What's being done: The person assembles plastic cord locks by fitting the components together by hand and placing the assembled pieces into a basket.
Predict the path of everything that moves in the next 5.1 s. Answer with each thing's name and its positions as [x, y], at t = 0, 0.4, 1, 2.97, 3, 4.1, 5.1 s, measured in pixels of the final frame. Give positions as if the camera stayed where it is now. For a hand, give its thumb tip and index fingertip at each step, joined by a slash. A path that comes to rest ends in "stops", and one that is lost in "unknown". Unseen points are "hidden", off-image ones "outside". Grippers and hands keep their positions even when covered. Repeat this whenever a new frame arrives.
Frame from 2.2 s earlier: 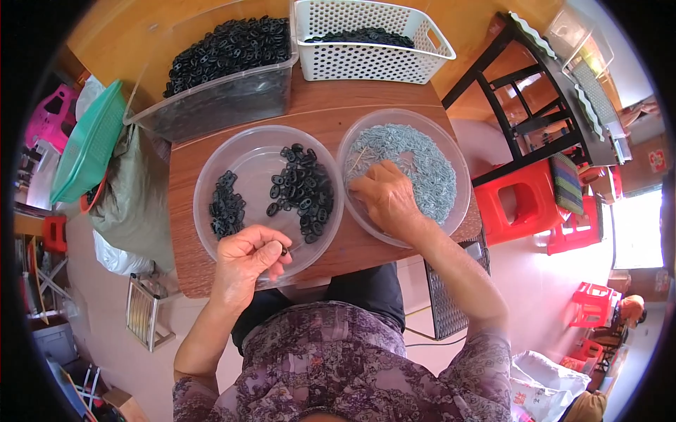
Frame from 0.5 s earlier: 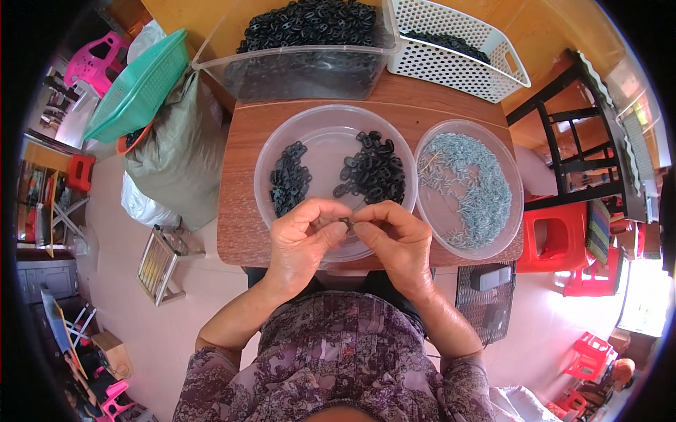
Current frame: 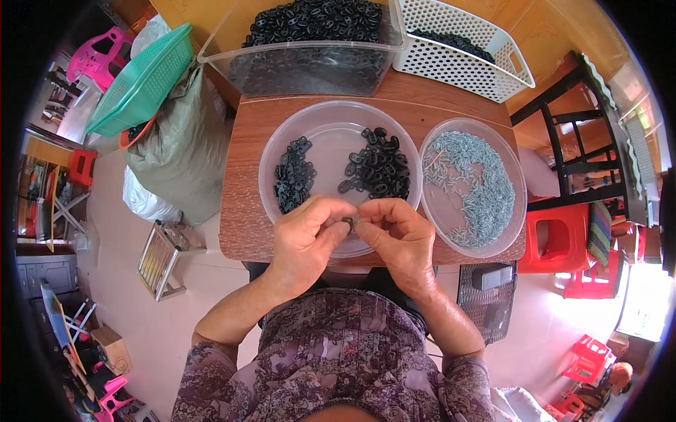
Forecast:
small black plastic cord lock plunger: [348, 222] [350, 221] [339, 207] [312, 194] [312, 194] hidden hidden
small metal spring: hidden hidden [347, 211] hidden hidden [348, 186] [350, 186]
left hand: [343, 228]/[347, 211] [343, 225]/[349, 214] [338, 212]/[336, 195] [312, 196]/[309, 185] [312, 196]/[310, 185] [346, 195]/[345, 177] [345, 187]/[346, 170]
right hand: [361, 227]/[363, 209] [360, 226]/[359, 211] [359, 212]/[355, 204] [361, 205]/[356, 198] [361, 205]/[356, 198] [356, 193]/[356, 197] [357, 196]/[362, 182]

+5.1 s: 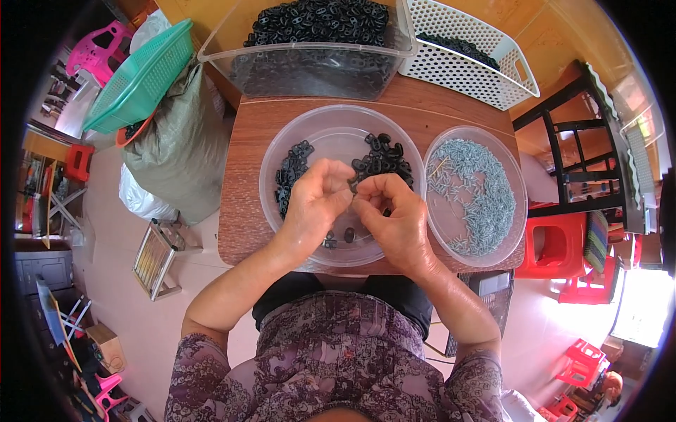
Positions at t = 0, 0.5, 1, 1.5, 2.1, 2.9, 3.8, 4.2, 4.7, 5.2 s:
small black plastic cord lock plunger: hidden hidden hidden hidden [326, 204] hidden hidden [338, 228] [342, 213] [336, 212]
left hand: [348, 195]/[349, 177] [348, 198]/[347, 178] [359, 202]/[358, 191] [355, 196]/[355, 186] [344, 168]/[349, 182] [346, 209]/[357, 191] [351, 219]/[360, 201] [339, 207]/[345, 197] [340, 220]/[350, 200] [338, 208]/[345, 193]
right hand: [359, 204]/[365, 190] [363, 211]/[364, 196] [369, 214]/[372, 199] [363, 211]/[368, 202] [383, 208]/[384, 207] [365, 233]/[365, 218] [359, 216]/[361, 214] [369, 216]/[373, 214] [363, 218]/[361, 216] [364, 222]/[366, 221]

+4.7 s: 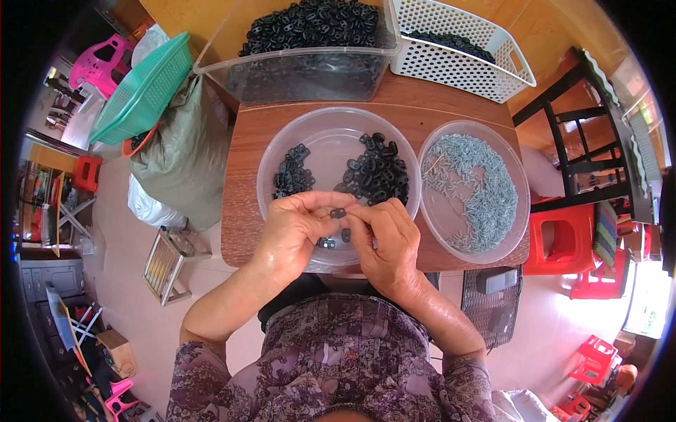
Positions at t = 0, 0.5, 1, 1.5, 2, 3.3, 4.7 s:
left hand: [335, 220]/[345, 200] [332, 208]/[340, 193] [329, 201]/[335, 194] [316, 188]/[319, 182] [342, 212]/[347, 206] [343, 211]/[349, 206] [340, 223]/[339, 212]
right hand: [358, 217]/[355, 215] [358, 221]/[360, 220] [357, 220]/[357, 219] [391, 209]/[388, 203] [397, 222]/[395, 220] [358, 218]/[359, 217] [349, 234]/[350, 230]

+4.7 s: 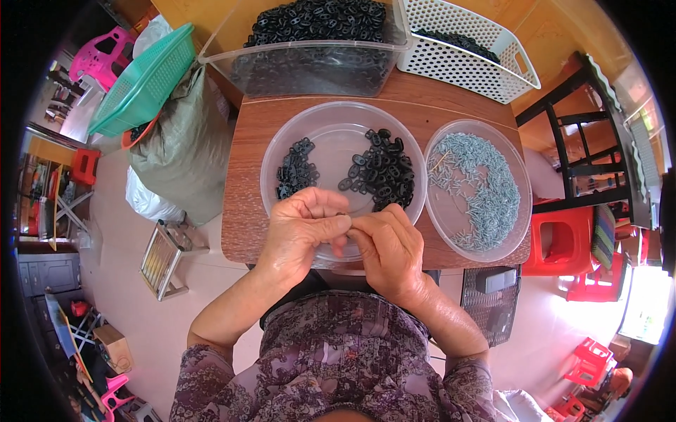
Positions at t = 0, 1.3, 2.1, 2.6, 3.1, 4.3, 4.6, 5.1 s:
small black plastic cord lock plunger: hidden [345, 227] [347, 231] [344, 211] [342, 209] [320, 196] [319, 200] [332, 206]
small metal spring: hidden hidden hidden hidden [345, 208] [327, 195] [325, 198] [338, 203]
left hand: [346, 218]/[345, 207] [338, 228]/[350, 202] [333, 224]/[361, 196] [340, 214]/[352, 186] [339, 208]/[342, 202] [316, 194]/[321, 191] [313, 197]/[319, 195] [327, 203]/[331, 198]

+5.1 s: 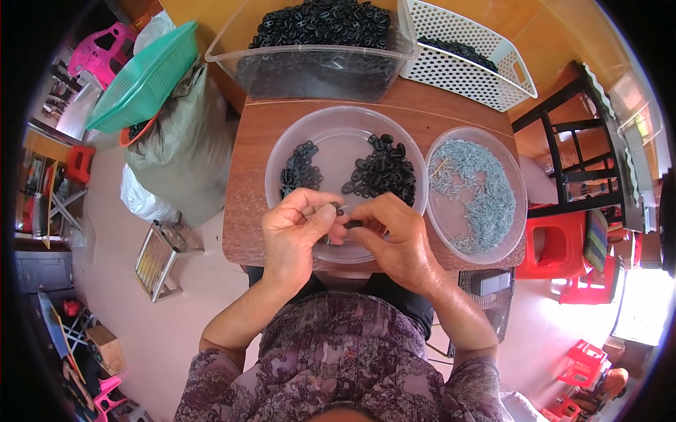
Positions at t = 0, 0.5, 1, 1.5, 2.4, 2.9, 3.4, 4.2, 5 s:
small black plastic cord lock plunger: [337, 209] [343, 209] [350, 220] [344, 220] [340, 222] [340, 222] [343, 218] stops
small metal spring: [343, 206] [350, 206] [355, 213] [350, 215] [345, 217] hidden hidden hidden hidden
black oval cord lock housing: [353, 224] [361, 220] [364, 215] [361, 211] [354, 212] [347, 217] stops
left hand: [332, 206]/[336, 201] [341, 211]/[345, 198] [346, 221]/[350, 210] [341, 224]/[343, 207] [336, 227]/[336, 206] [337, 226]/[336, 207] [342, 222]/[341, 202] [343, 217]/[348, 197] [343, 219]/[348, 200]
right hand: [356, 234]/[359, 219] [361, 226]/[359, 214] [368, 214]/[362, 203] [368, 208]/[363, 198] [360, 210]/[353, 200] [355, 213]/[349, 204] [358, 213]/[352, 206] [349, 233]/[358, 209] [349, 236]/[359, 209]

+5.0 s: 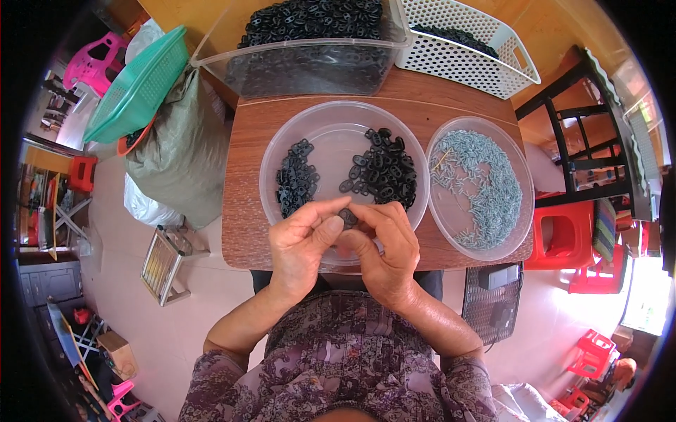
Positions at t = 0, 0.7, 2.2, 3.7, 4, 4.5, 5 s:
small black plastic cord lock plunger: [342, 218] [339, 224] [334, 230] [334, 227] [329, 230] stops
black oval cord lock housing: [348, 217] [344, 223] [340, 230] [340, 226] [335, 229] stops
left hand: [340, 221]/[344, 200] [335, 230]/[343, 208] [332, 235]/[337, 211] [334, 233]/[337, 207] [328, 235]/[336, 210] stops
right hand: [348, 237]/[356, 209] [346, 242]/[354, 214] [341, 248]/[347, 221] [344, 242]/[350, 216] [344, 242]/[347, 219] [344, 239]/[341, 224] [341, 240]/[340, 226]

